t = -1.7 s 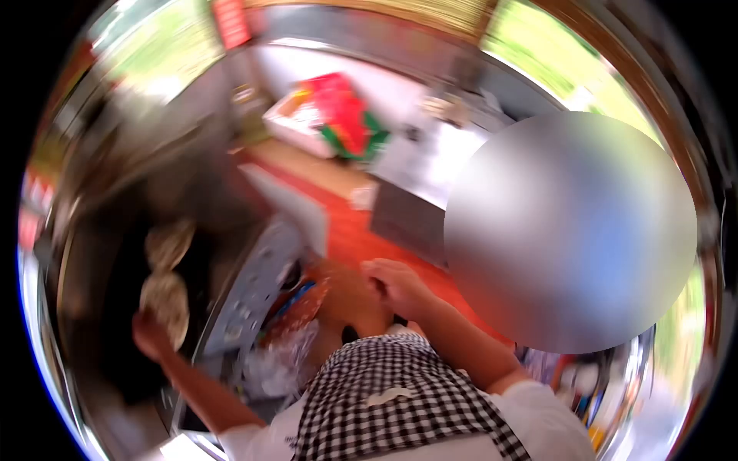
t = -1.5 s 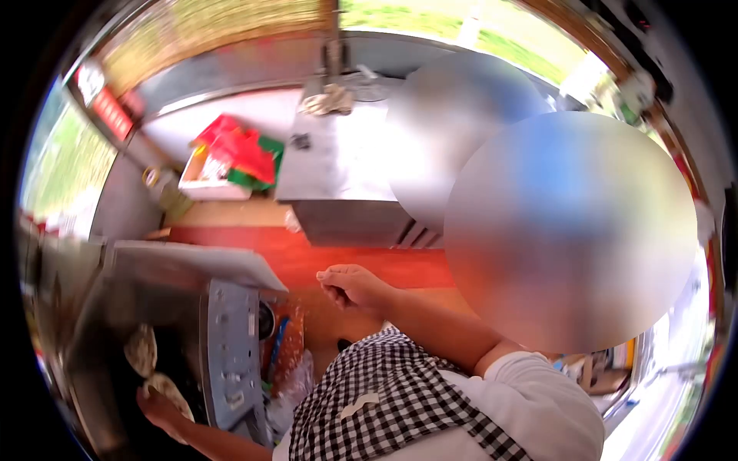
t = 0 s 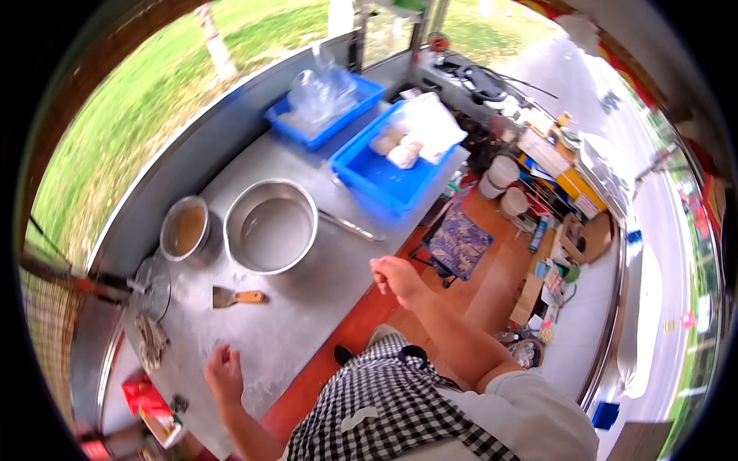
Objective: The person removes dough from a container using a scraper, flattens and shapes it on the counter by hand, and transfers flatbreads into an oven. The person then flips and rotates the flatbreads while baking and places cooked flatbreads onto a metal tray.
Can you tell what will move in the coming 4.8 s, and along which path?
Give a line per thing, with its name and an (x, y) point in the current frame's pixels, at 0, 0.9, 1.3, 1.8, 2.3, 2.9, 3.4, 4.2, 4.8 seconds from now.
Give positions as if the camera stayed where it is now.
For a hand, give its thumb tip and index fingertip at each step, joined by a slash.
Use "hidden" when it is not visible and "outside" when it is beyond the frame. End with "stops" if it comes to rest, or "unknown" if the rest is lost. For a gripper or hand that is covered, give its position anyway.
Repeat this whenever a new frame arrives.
metal scraper with wooden handle: (235, 297) (232, 289) (229, 292) (225, 292) (267, 202) (386, 139) (416, 128) (401, 114) (391, 125)
left hand: (233, 353)/(227, 349) (258, 297)/(244, 302) (254, 296)/(233, 303) (243, 302)/(235, 305) (280, 217)/(267, 214) (273, 239)/(266, 243) (280, 184)/(273, 184) (413, 159)/(404, 146) (411, 161)/(402, 149)
right hand: (372, 262)/(376, 276) (306, 207)/(310, 217) (282, 226)/(282, 223) (271, 246)/(269, 240) (288, 203)/(283, 211) (397, 146)/(393, 152) (426, 128)/(426, 130) (411, 120)/(406, 116) (400, 127)/(395, 125)

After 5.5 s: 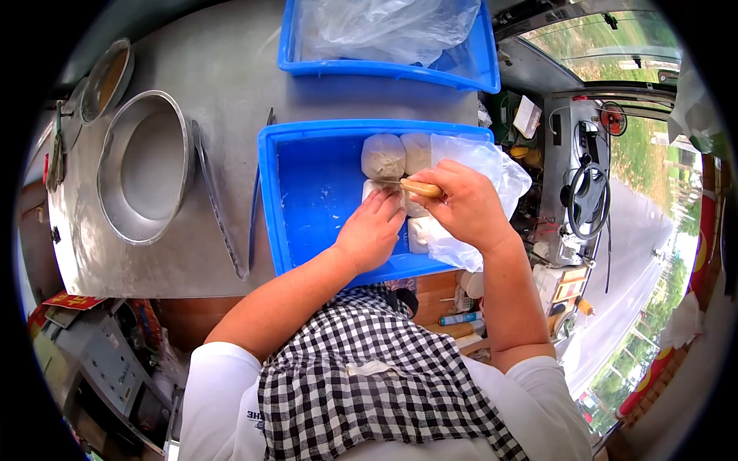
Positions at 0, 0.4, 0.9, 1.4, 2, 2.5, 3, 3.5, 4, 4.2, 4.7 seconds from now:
metal scraper with wooden handle: (404, 183) (401, 183) (399, 182) (452, 180) (445, 210) (443, 211) (442, 207) (444, 202) (435, 203) (439, 206) (398, 214)
piece of white dough: (382, 197) (381, 197) (380, 198) (379, 196) (384, 197) (383, 197) (384, 197) (382, 202) (374, 201) (376, 201) (353, 196)
left hand: (394, 233)/(402, 208) (392, 236)/(403, 207) (393, 236)/(403, 209) (393, 236)/(405, 210) (389, 230)/(403, 209) (388, 235)/(404, 211) (387, 236)/(403, 211) (377, 233)/(385, 190) (376, 228)/(372, 183) (376, 228)/(367, 184) (365, 217)/(338, 171)
right hand: (419, 198)/(419, 185) (417, 200)/(416, 186) (410, 192)/(407, 180) (460, 185)/(466, 176) (453, 214)/(462, 210) (450, 214)/(460, 209) (443, 210)/(453, 204) (454, 198)/(454, 199) (449, 199)/(446, 198) (449, 202)/(446, 201) (403, 216)/(409, 206)

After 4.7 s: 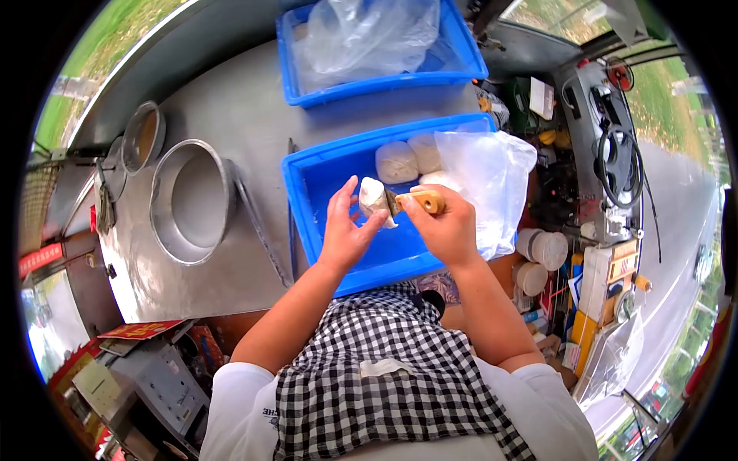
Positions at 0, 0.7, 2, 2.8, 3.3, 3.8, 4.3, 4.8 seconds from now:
metal scraper with wooden handle: (402, 202) (214, 207) (204, 182) (148, 220) (139, 240) (148, 245) (149, 246) (155, 245)
piece of white dough: (375, 201) (197, 225) (191, 200) (129, 254) (146, 269) (143, 270) (144, 271) (137, 280)
left hand: (382, 214)/(352, 178) (172, 214)/(185, 200) (185, 196)/(184, 194) (119, 257)/(126, 246) (143, 264)/(132, 255) (151, 270)/(138, 257) (149, 278)/(134, 264) (130, 283)/(120, 275)
right hand: (406, 201)/(412, 193) (184, 214)/(191, 203) (183, 181)/(194, 180) (124, 224)/(131, 218) (118, 243)/(124, 238) (127, 246)/(133, 242) (145, 269)/(135, 258) (130, 287)/(122, 267)

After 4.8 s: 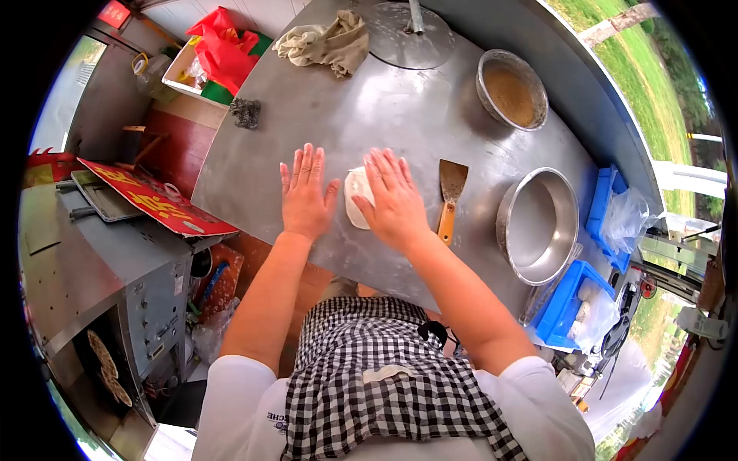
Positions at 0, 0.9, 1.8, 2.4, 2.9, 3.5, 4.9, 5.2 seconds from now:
left hand: (335, 182)/(318, 150) (321, 179)/(311, 149) (320, 182)/(313, 152) (319, 182)/(312, 153) (317, 183)/(310, 154) (383, 190)/(383, 158) (404, 196)/(396, 155) (409, 199)/(405, 162)
right hand: (362, 200)/(375, 161) (368, 178)/(348, 187) (519, 74)/(507, 73) (396, 157)/(380, 167) (395, 161)/(375, 166) (424, 185)/(398, 190) (466, 214)/(447, 214) (459, 220)/(442, 220)

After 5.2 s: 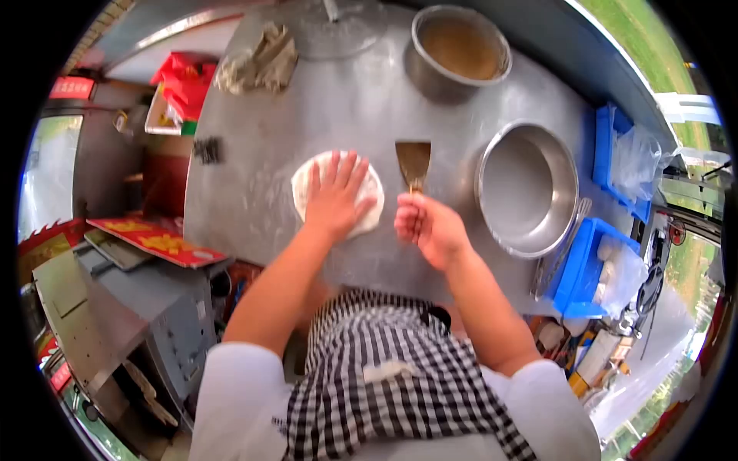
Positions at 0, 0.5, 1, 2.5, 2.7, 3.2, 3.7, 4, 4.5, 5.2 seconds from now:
left hand: (367, 192)/(354, 155) (344, 203)/(330, 163) (344, 235)/(326, 197) (380, 204)/(368, 161) (365, 191)/(348, 151) (332, 223)/(308, 186) (328, 254)/(312, 215) (320, 247)/(300, 209) (333, 209)/(310, 173) (356, 197)/(352, 161)
right hand: (418, 204)/(400, 207) (394, 190)/(378, 197) (357, 188)/(344, 194) (413, 179)/(401, 179) (406, 177)/(395, 178) (380, 179)/(372, 182) (327, 174)/(320, 177) (308, 162)/(301, 168) (333, 141)/(325, 147) (366, 158)/(352, 163)

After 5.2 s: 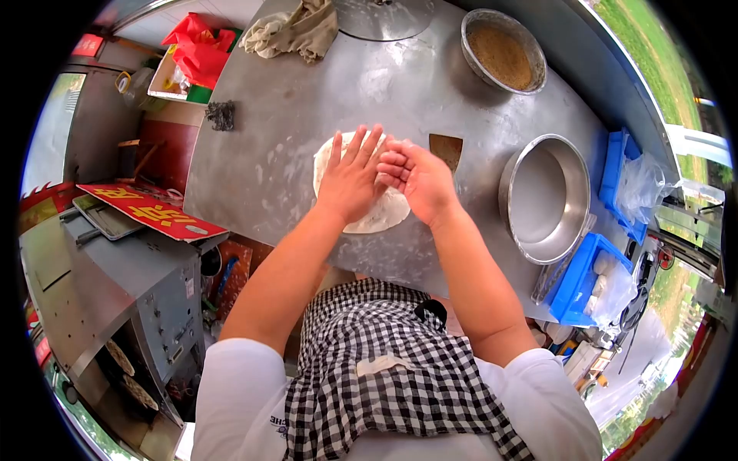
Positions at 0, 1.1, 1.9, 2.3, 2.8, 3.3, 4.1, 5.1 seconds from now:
piece of white dough: (363, 182) (363, 183) (360, 186) (365, 181) (369, 177) (374, 173) (359, 187) (303, 263)
left hand: (385, 184)/(385, 146) (368, 247)/(359, 201) (347, 229)/(330, 186) (346, 249)/(333, 211) (300, 286)/(275, 264) (279, 308)/(257, 293) (311, 236)/(305, 217) (308, 245)/(315, 226)
right hand: (406, 145)/(390, 149) (398, 183)/(380, 185) (399, 169)/(399, 165) (403, 178)/(413, 160) (399, 177)/(415, 171) (405, 172)/(418, 168) (381, 176)/(388, 178) (309, 326)/(321, 312)

